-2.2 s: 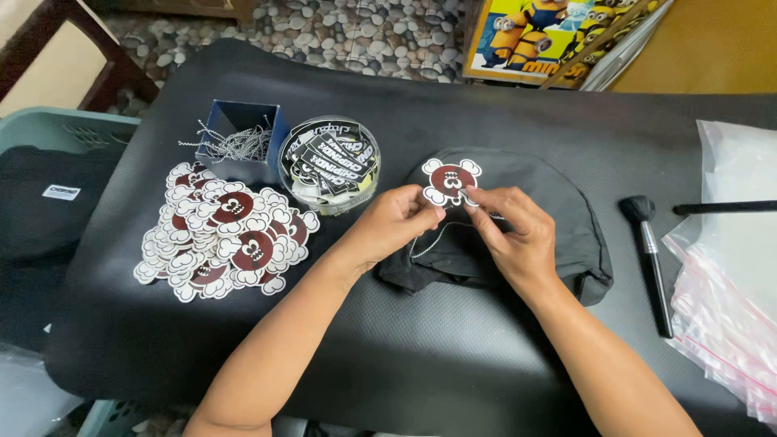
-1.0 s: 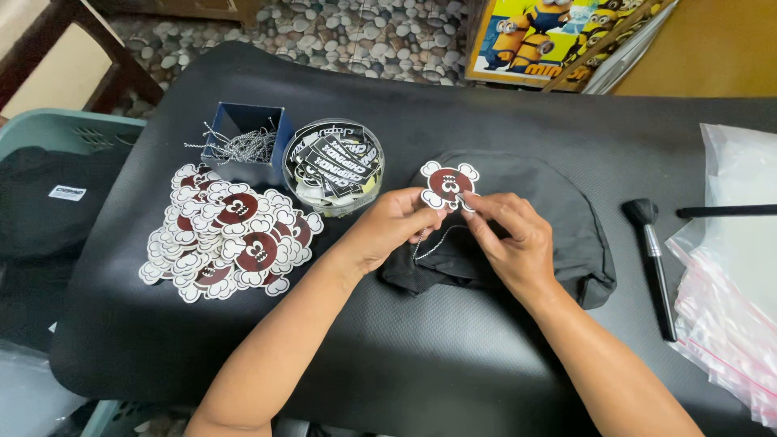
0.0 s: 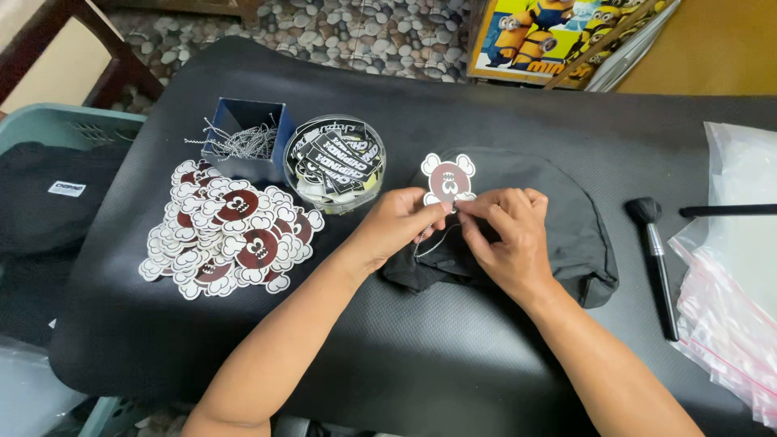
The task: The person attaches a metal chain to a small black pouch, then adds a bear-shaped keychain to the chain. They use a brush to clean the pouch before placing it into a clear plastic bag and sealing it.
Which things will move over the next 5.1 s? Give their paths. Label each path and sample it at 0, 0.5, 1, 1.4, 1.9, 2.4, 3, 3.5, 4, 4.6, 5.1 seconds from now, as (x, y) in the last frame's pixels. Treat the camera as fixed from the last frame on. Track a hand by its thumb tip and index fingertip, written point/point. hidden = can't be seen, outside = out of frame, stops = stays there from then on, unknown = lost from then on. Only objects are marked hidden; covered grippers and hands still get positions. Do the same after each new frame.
red and white bear-shaped tag: (448, 181) (452, 183) (448, 188) (443, 195) (439, 194) (442, 193) (437, 191) (442, 189) (449, 183) (456, 181) (446, 207)
left hand: (449, 210)/(445, 221) (451, 211)/(448, 222) (456, 223)/(449, 220) (457, 223)/(451, 218) (452, 214)/(454, 209) (449, 212)/(451, 204) (452, 212)/(451, 209) (451, 213)/(446, 214) (447, 201)/(445, 221) (445, 209)/(446, 221) (436, 205)/(417, 208)
right hand: (460, 213)/(458, 206) (456, 214)/(459, 212) (466, 211)/(466, 208) (467, 211)/(464, 209) (464, 210)/(470, 209) (466, 207)/(475, 209) (467, 208)/(469, 206) (471, 211)/(466, 215) (472, 212)/(466, 217) (459, 207)/(461, 207) (462, 204)/(463, 205)

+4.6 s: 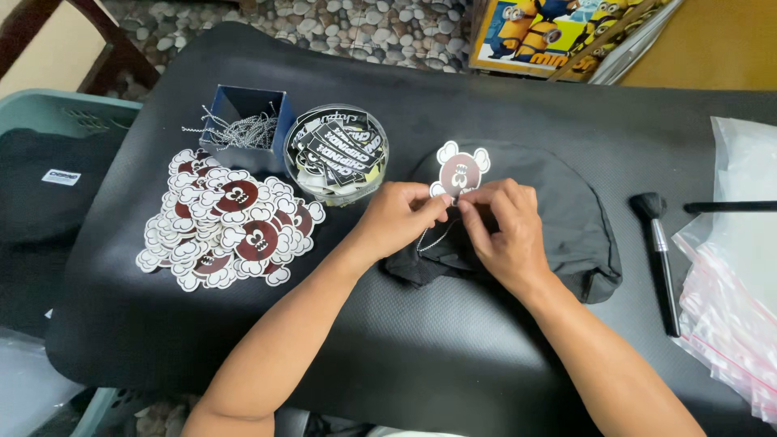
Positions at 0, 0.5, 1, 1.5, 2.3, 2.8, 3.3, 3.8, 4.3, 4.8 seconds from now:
red and white bear-shaped tag: (460, 174) (450, 200) (452, 203) (450, 205) (427, 234) (431, 236) (432, 236) (429, 237) (436, 242) (437, 243)
thin silver chain: (435, 239) (435, 237) (431, 241) (431, 241) (449, 227) (457, 219) (464, 209) (460, 217) (470, 203) (471, 206)
left hand: (449, 202)/(449, 214) (439, 198)/(420, 200) (441, 206)/(440, 205) (439, 202)/(436, 204) (449, 214)/(450, 212) (461, 215)/(463, 211) (458, 211)/(463, 207) (456, 203)/(460, 200) (467, 214)/(470, 207) (467, 215)/(471, 210)
right hand: (463, 200)/(465, 200) (466, 197)/(468, 198) (462, 229)/(460, 230) (448, 246)/(453, 240) (469, 230)/(467, 220) (475, 215)/(478, 197) (478, 214)/(491, 170) (487, 205)/(483, 198) (480, 209)/(485, 192) (478, 210)/(486, 189)

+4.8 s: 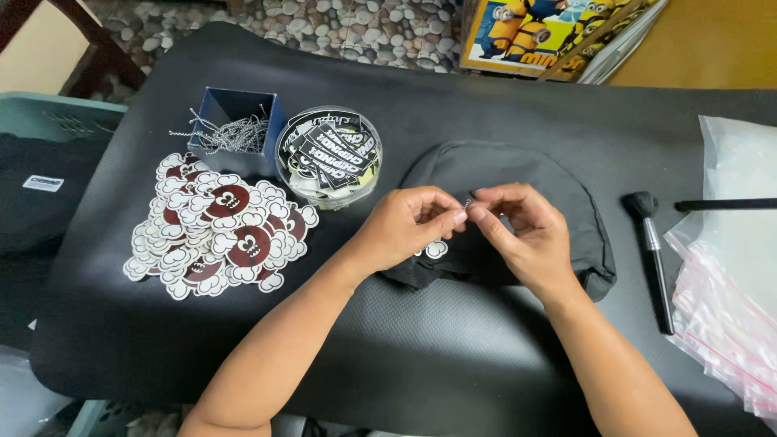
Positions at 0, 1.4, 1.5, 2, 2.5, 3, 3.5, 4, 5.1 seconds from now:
red and white bear-shaped tag: (432, 246) (435, 238) (435, 236) (440, 224) (439, 219) (432, 218) (430, 219) (429, 221) (436, 221)
thin silver chain: (465, 209) (463, 212) (462, 212) (468, 210) (455, 206) (446, 201) (444, 201) (443, 204) (451, 207)
left hand: (461, 219)/(465, 213) (443, 228)/(447, 222) (442, 224)/(446, 218) (453, 217)/(451, 205) (451, 222)/(446, 209) (453, 215)/(444, 212) (451, 215)/(443, 212) (451, 219)/(443, 216) (444, 212)/(441, 208)
right hand: (473, 213)/(480, 192) (481, 204)/(480, 205) (481, 211)/(477, 208) (491, 228)/(470, 215) (461, 224)/(451, 204) (454, 219)/(443, 202) (456, 221)/(444, 207) (452, 224)/(445, 207) (464, 212)/(470, 200)

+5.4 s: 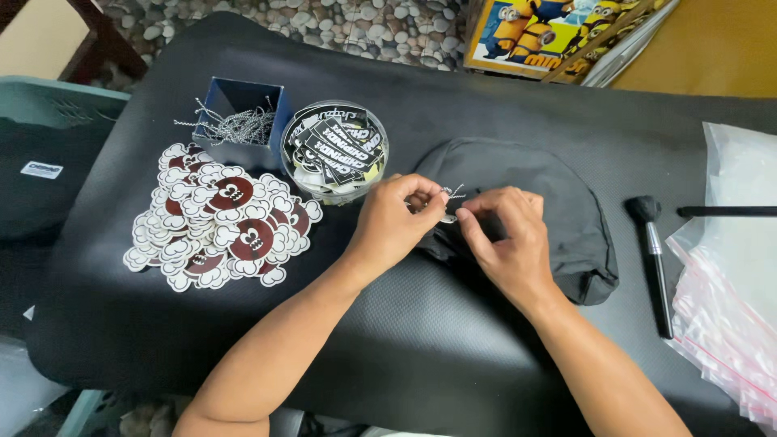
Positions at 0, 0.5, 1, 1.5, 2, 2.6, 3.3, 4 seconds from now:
thin silver chain: (452, 194) (457, 193) (459, 195) (454, 196) (460, 196) (461, 199) (460, 199) (461, 208)
left hand: (446, 198)/(441, 195) (453, 204)/(450, 198) (457, 209)/(455, 204) (453, 206)/(454, 205) (457, 210)/(457, 202) stops
right hand: (459, 211)/(465, 210) (457, 205)/(457, 206) (464, 202)/(465, 200) (456, 209)/(459, 202) (469, 205)/(466, 202) (469, 201)/(465, 201) (475, 198)/(469, 179) (464, 204)/(456, 193)

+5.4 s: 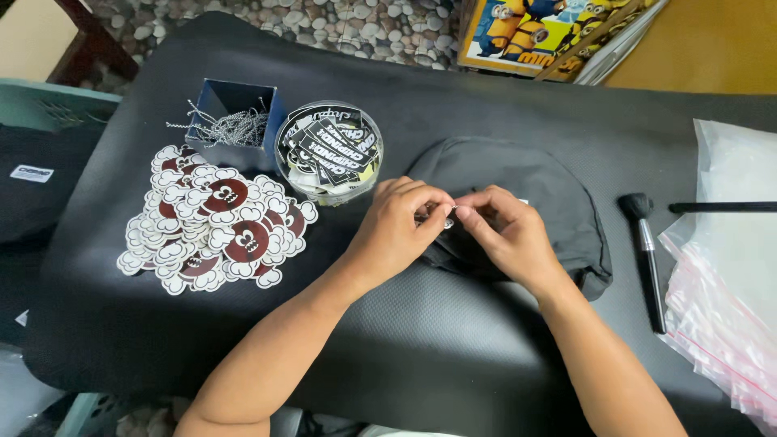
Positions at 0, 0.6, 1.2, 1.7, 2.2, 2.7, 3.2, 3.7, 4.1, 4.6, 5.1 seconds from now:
red and white bear-shaped tag: (435, 217) (434, 217) (423, 210) (419, 208) (427, 210) (436, 212) (436, 214) (437, 213) (429, 209) stops
thin silver chain: (453, 210) (461, 209) (456, 198) (445, 195) (448, 200) (451, 202) (451, 206) (450, 202) (451, 195) stops
right hand: (458, 211)/(456, 207) (481, 220)/(468, 217) (459, 211)/(454, 193) (452, 210)/(444, 200) (456, 212)/(456, 186) (457, 212)/(453, 195) (460, 210)/(457, 205) (461, 203)/(466, 191) (456, 205)/(458, 203) (457, 203)/(455, 201) (462, 202)/(461, 201)

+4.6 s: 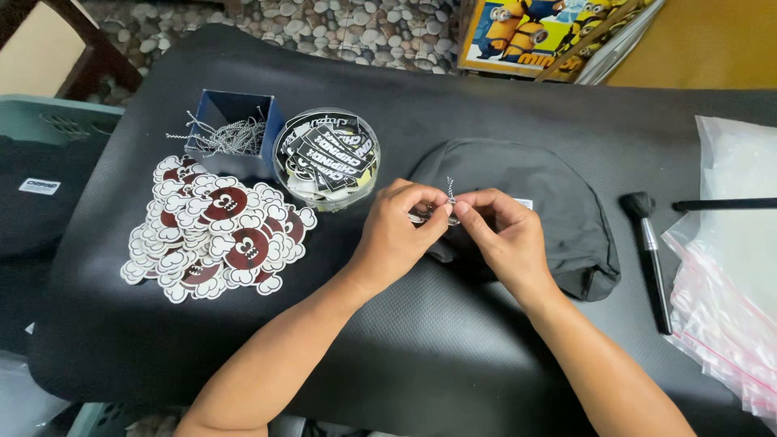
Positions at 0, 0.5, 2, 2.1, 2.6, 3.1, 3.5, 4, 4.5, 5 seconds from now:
red and white bear-shaped tag: (425, 216) (425, 218) (426, 214) (425, 214) (427, 217) (424, 220) (422, 220) (425, 222) (438, 229) (439, 230)
thin silver chain: (450, 194) (454, 196) (453, 196) (452, 196) (454, 198) (456, 198) (456, 199) (455, 202) (459, 203) (465, 207)
left hand: (446, 211)/(444, 204) (450, 212)/(448, 205) (454, 208)/(455, 201) (451, 206)/(452, 200) (452, 208)/(453, 201) (460, 217)/(455, 205) stops
right hand: (454, 206)/(452, 205) (459, 205)/(459, 204) (461, 202)/(463, 203) (461, 203)/(462, 202) (460, 204)/(461, 208) (469, 200)/(469, 205) (468, 201)/(468, 204) (470, 201)/(468, 203) (473, 201)/(471, 202) (486, 191)/(472, 198)

